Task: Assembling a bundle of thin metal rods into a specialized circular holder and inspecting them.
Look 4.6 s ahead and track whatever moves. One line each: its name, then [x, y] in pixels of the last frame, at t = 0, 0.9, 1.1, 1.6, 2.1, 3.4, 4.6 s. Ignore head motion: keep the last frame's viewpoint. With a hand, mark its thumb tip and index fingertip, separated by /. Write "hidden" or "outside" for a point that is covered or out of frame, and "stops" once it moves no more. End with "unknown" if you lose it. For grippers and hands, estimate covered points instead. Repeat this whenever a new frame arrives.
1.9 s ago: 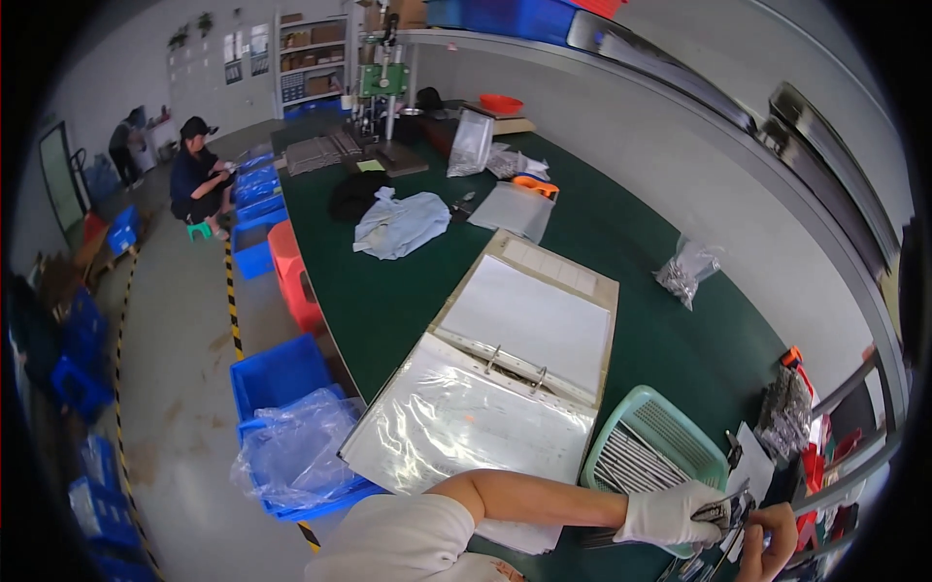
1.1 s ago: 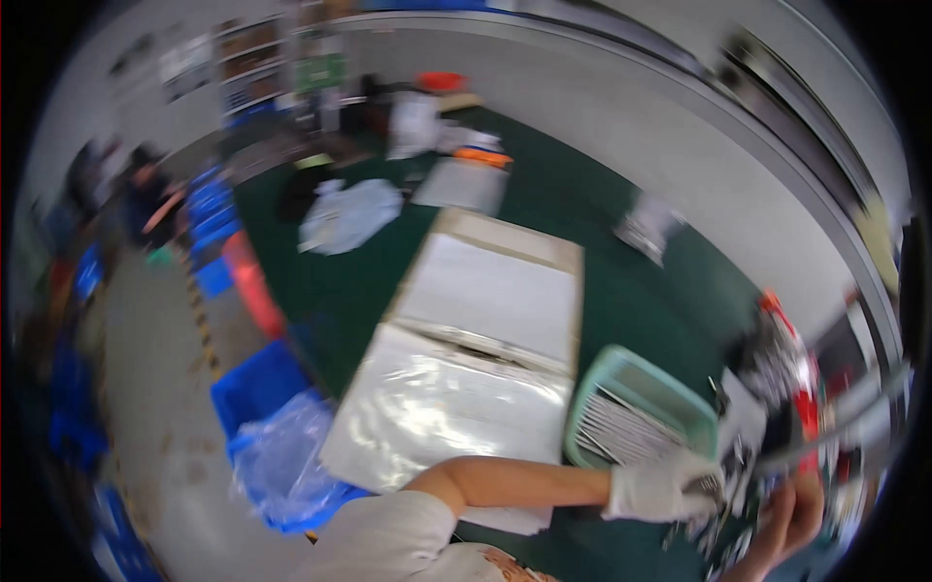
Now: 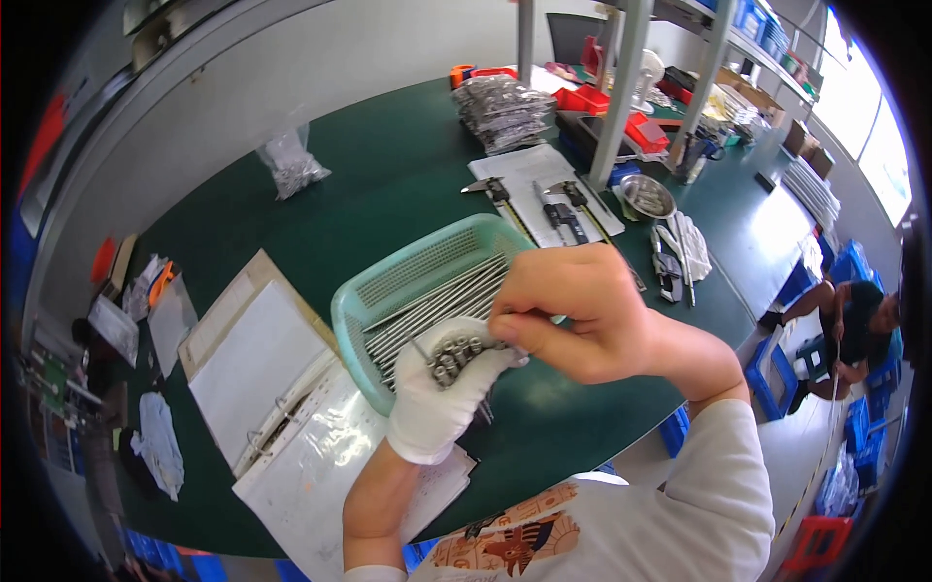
bundle of steel tubes: [460, 364] [463, 379] [470, 385] [475, 384] [474, 390] [469, 389] [480, 374]
single steel tube: hidden [743, 214] [728, 243] [705, 252] [707, 258] [688, 252] [688, 252]
thin steel gauge pin: hidden [776, 184] hidden hidden hidden hidden [505, 351]
thin steel gauge pin: [421, 351] [357, 341] [362, 351] [369, 353] [371, 357] hidden [459, 366]
left hand: [505, 352]/[501, 337] [454, 334]/[447, 338] [465, 343]/[454, 344] [471, 346]/[458, 351] [478, 351]/[466, 352] [493, 353]/[485, 355] [533, 366]/[534, 348]
right hand: [505, 320]/[505, 318] [758, 169]/[759, 172] [735, 247]/[736, 249] [695, 290]/[697, 293] [696, 298]/[699, 304] [696, 301]/[696, 298] [522, 333]/[513, 324]

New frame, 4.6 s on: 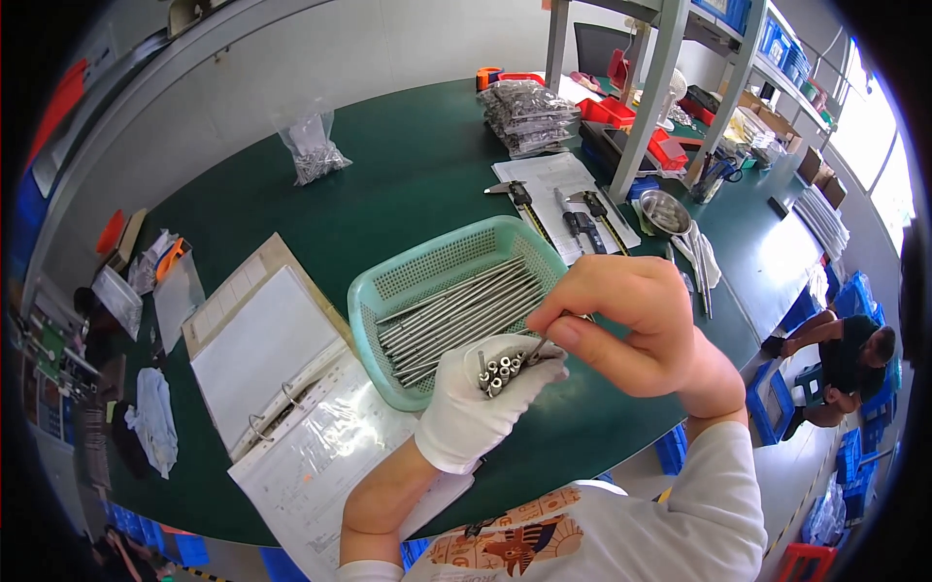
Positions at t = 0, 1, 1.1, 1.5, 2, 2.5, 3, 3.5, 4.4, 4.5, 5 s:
bundle of steel tubes: [502, 371] [490, 367] [490, 366] [488, 368] [486, 366] [490, 368] [495, 373] [517, 382] [535, 359] [539, 357] [531, 359]
thin steel gauge pin: [537, 348] [523, 343] hidden hidden hidden hidden hidden [542, 363] [538, 340] [545, 336] [523, 331]
thin steel gauge pin: [482, 361] [463, 356] [464, 358] [466, 355] [464, 350] [473, 353] [482, 356] [509, 371] [526, 348] stops
left hand: [556, 367]/[557, 349] [543, 357]/[551, 343] [542, 359]/[548, 343] [543, 358]/[544, 341] [536, 359]/[534, 347] [539, 359]/[539, 338] [539, 364]/[532, 358] [567, 384]/[564, 366] [568, 362]/[568, 345] stops
right hand: [555, 331]/[548, 322] [528, 324]/[557, 314] [523, 325]/[551, 313] [513, 330]/[536, 312] [514, 322]/[537, 314] [510, 325]/[540, 323] [512, 337]/[538, 333] [555, 343]/[553, 330] [557, 325]/[542, 324] [558, 328]/[544, 323] [544, 306]/[538, 300]

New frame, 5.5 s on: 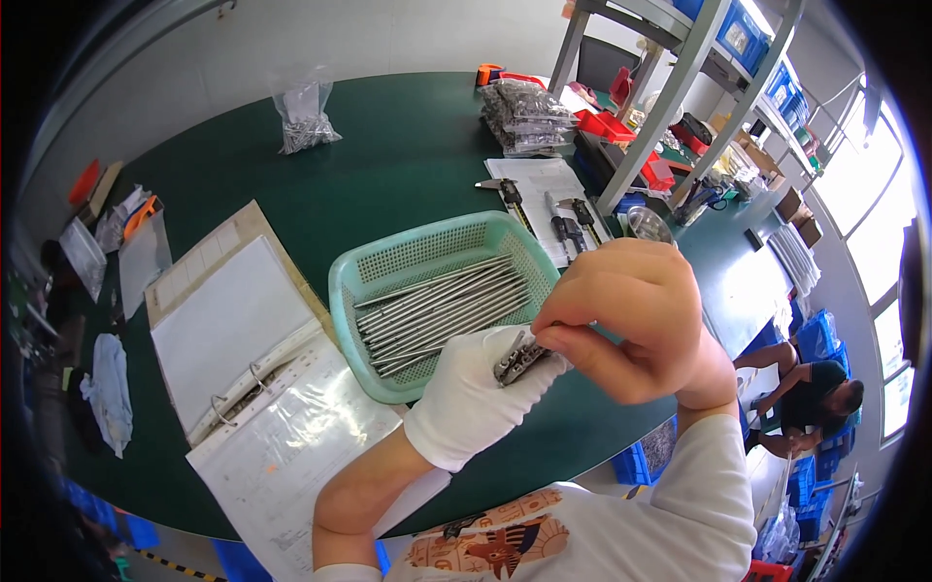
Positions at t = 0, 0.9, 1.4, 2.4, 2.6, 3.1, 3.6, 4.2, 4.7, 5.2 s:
bundle of steel tubes: [517, 361] [508, 363] [501, 362] [505, 362] [504, 363] [521, 364] [513, 363] [517, 355] [526, 343] [508, 365]
thin steel gauge pin: [533, 345] hidden hidden hidden hidden [540, 332] [538, 326] [535, 318] hidden hidden
thin steel gauge pin: [515, 343] [499, 345] [493, 340] [506, 334] [503, 338] [513, 346] [511, 347] [500, 338] [494, 332] hidden
left hand: [566, 360]/[555, 350] [556, 358]/[551, 343] [546, 354]/[539, 346] [547, 355]/[532, 354] [545, 353]/[531, 356] [568, 361]/[551, 363] [555, 359]/[537, 365] [560, 355]/[555, 349] [545, 357]/[537, 337] [549, 356]/[537, 345]
right hand: [551, 326]/[558, 319] [550, 327]/[569, 320] [535, 334]/[556, 326] [535, 344]/[550, 333] [529, 345]/[548, 330] [547, 318]/[574, 313] [537, 328]/[550, 322] [558, 303]/[530, 303] [523, 342]/[543, 333] [502, 331]/[548, 335]

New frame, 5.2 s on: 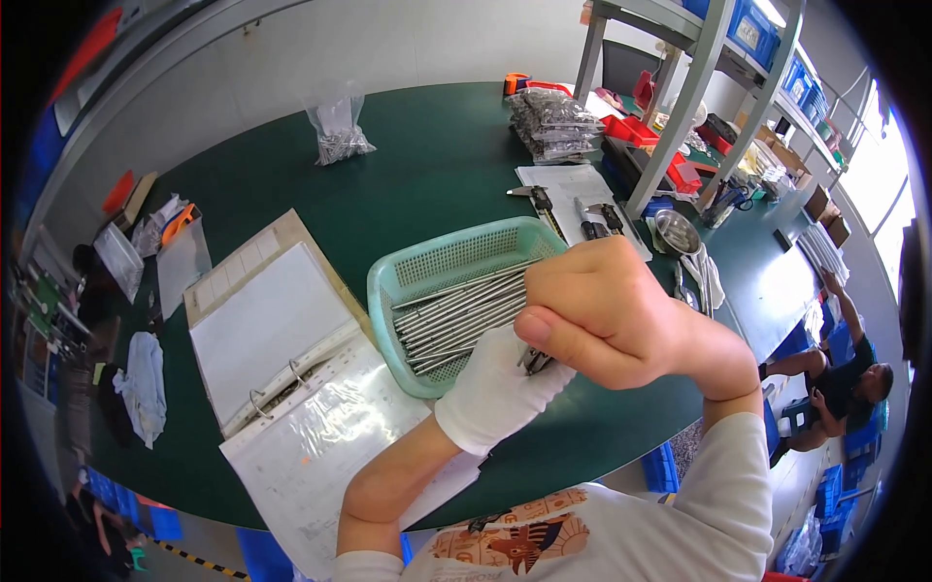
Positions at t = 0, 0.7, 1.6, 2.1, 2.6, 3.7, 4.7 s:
bundle of steel tubes: [536, 361] hidden [505, 300] [481, 217] [456, 258] [467, 269] [484, 271]
thin steel gauge pin: hidden hidden [710, 250] [709, 245] [697, 236] hidden hidden
thin steel gauge pin: hidden hidden [717, 241] [716, 237] [702, 227] hidden [540, 243]
left hand: [574, 352]/[563, 342] [563, 370]/[564, 348] [483, 267]/[486, 301] [480, 231]/[463, 235] [468, 258]/[450, 254] [500, 274]/[471, 273] [483, 293]/[464, 282]
right hand: [525, 322]/[568, 328] [507, 345]/[551, 339] [739, 225]/[725, 259] [740, 222]/[720, 232] [721, 213]/[701, 227] [539, 223]/[539, 251] [550, 223]/[545, 251]

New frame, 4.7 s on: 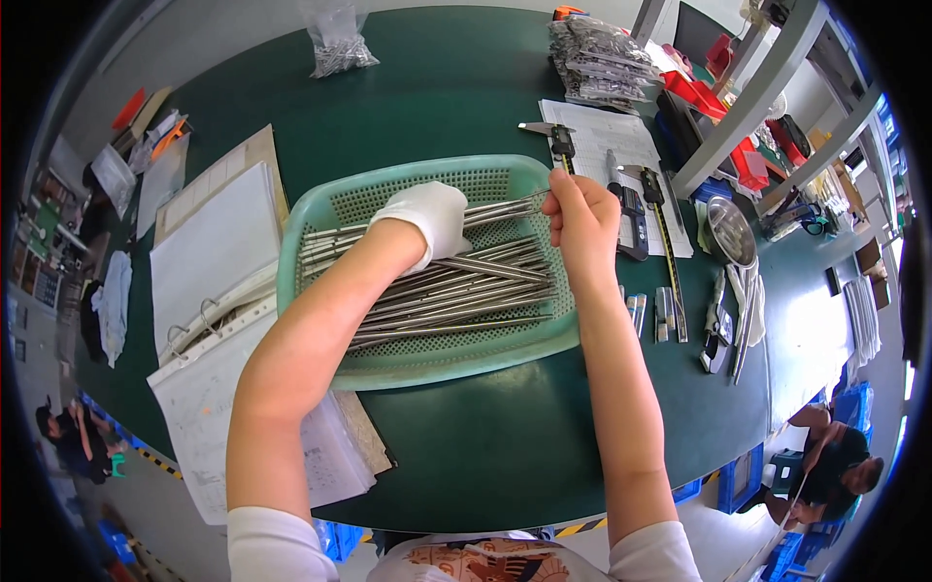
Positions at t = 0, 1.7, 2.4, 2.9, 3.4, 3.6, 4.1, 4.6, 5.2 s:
bundle of steel tubes: hidden [451, 273] [452, 275] [448, 275] [433, 249] [428, 247] [241, 340] [400, 412] [376, 376]
thin steel gauge pin: [536, 195] hidden [546, 167] [540, 169] [536, 168] [528, 166] hidden hidden hidden
left hand: [458, 246]/[440, 228] [471, 291]/[460, 275] [461, 298]/[462, 284] [467, 299]/[468, 288] [459, 286]/[455, 271] [471, 268]/[461, 254] [95, 78]/[125, 277] [506, 410]/[455, 421] [483, 354]/[444, 381]
right hand: [556, 170]/[543, 208] [542, 164]/[524, 199] [569, 153]/[558, 184] [567, 153]/[544, 185] [560, 153]/[537, 183] [550, 154]/[526, 184] [557, 147]/[531, 181] [561, 161]/[550, 194] [564, 168]/[547, 202]

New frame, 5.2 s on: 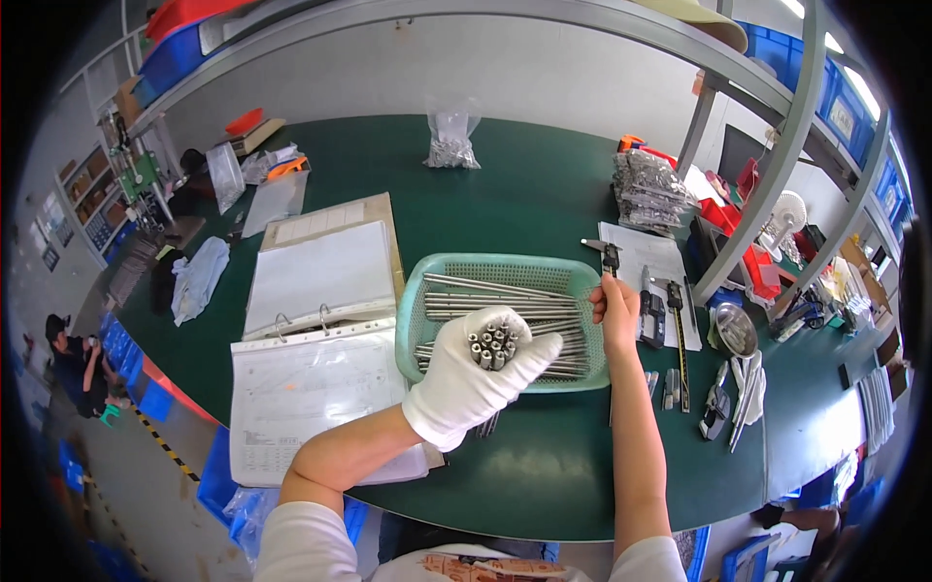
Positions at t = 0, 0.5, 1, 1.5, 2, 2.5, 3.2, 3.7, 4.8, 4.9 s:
bundle of steel tubes: [492, 348] [518, 403] [503, 395] [511, 396] [508, 395] [512, 394] stops
thin steel gauge pin: hidden [593, 363] [562, 360] [529, 357] [515, 353] [514, 359] [531, 376] stops
thin steel gauge pin: hidden hidden hidden hidden hidden hidden [531, 334] [521, 359] [520, 352] [520, 349]
left hand: [554, 341]/[529, 358] [573, 433]/[529, 421] [558, 400]/[523, 408] [552, 428]/[521, 423] [552, 425]/[522, 420] [556, 423]/[527, 418] [555, 422]/[527, 418] [556, 418]/[544, 410] stops
right hand: [608, 272]/[593, 296] [623, 337]/[625, 362] [596, 362]/[613, 371] [546, 335]/[573, 348] [533, 329]/[568, 341] [525, 343]/[564, 346] [544, 320]/[558, 314] [536, 348]/[553, 340] [541, 352]/[554, 342] [546, 345]/[550, 333]

